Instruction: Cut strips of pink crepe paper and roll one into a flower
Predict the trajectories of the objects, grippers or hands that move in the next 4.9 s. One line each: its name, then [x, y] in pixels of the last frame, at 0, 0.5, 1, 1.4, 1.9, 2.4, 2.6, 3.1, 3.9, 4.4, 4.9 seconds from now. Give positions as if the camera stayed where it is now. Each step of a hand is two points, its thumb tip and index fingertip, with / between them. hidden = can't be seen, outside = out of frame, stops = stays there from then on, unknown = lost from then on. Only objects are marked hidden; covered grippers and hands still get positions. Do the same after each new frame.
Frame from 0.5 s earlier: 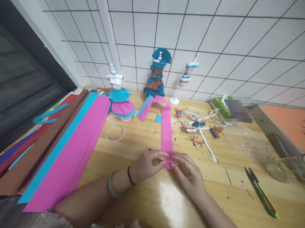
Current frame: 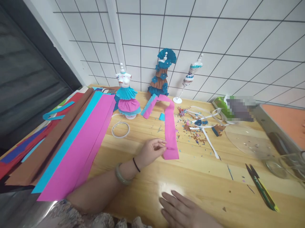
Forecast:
left hand: [167, 149]/[167, 144] [169, 152]/[170, 148] [168, 153]/[172, 149] [168, 153]/[172, 150] [170, 156]/[174, 154] [170, 153]/[172, 153] [170, 153]/[172, 154] [171, 156]/[172, 155] [170, 155]/[173, 157] [168, 154]/[170, 154] [167, 154]/[171, 154]
right hand: outside/[157, 217] [214, 209]/[208, 199] [174, 152]/[173, 151] [180, 153]/[177, 151] [177, 156]/[173, 153] [177, 156]/[173, 154] [177, 156]/[174, 155] [177, 157]/[174, 157] [175, 157]/[173, 157] [178, 156]/[176, 156] [179, 155]/[177, 157]

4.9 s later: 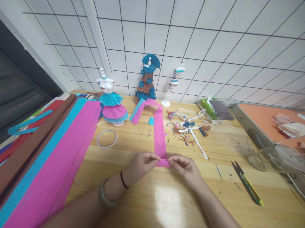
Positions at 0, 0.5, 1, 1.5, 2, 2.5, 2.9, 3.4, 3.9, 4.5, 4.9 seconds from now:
left hand: [157, 161]/[161, 161] [159, 162]/[159, 162] [159, 164]/[161, 156] [158, 163]/[160, 155] [156, 159]/[160, 159] [159, 161]/[163, 160] [159, 160]/[160, 162] [161, 163]/[162, 166] [160, 161]/[162, 164] [158, 161]/[161, 160] [158, 162]/[162, 161]
right hand: [170, 161]/[168, 164] [167, 163]/[167, 165] [165, 167]/[163, 161] [167, 164]/[165, 160] [168, 163]/[163, 162] [166, 163]/[162, 160] [167, 163]/[163, 162] [165, 165]/[161, 164] [165, 163]/[163, 162] [169, 162]/[165, 162] [170, 161]/[167, 162]

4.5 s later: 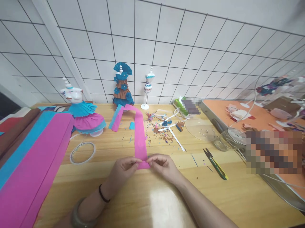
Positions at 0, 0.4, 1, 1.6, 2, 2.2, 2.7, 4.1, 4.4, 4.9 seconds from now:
right hand: [149, 162]/[146, 164] [150, 161]/[147, 164] [146, 167]/[146, 166] [146, 166]/[146, 164] [148, 165]/[145, 167] [146, 168]/[143, 165] [145, 166]/[143, 163] [143, 169]/[142, 165] [145, 166]/[143, 166] [145, 165]/[144, 164]

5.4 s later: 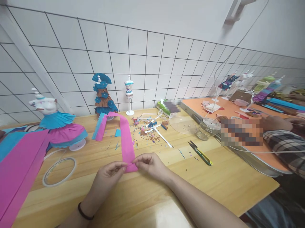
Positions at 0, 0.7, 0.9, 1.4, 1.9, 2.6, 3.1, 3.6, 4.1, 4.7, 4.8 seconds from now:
right hand: [134, 164]/[131, 165] [136, 164]/[132, 166] [137, 165]/[133, 165] [131, 170]/[134, 167] [132, 166]/[132, 167] [131, 169]/[131, 167] [133, 167]/[131, 166] [133, 168]/[130, 170] [132, 169]/[129, 171] [133, 166]/[131, 166] [133, 166]/[131, 166]

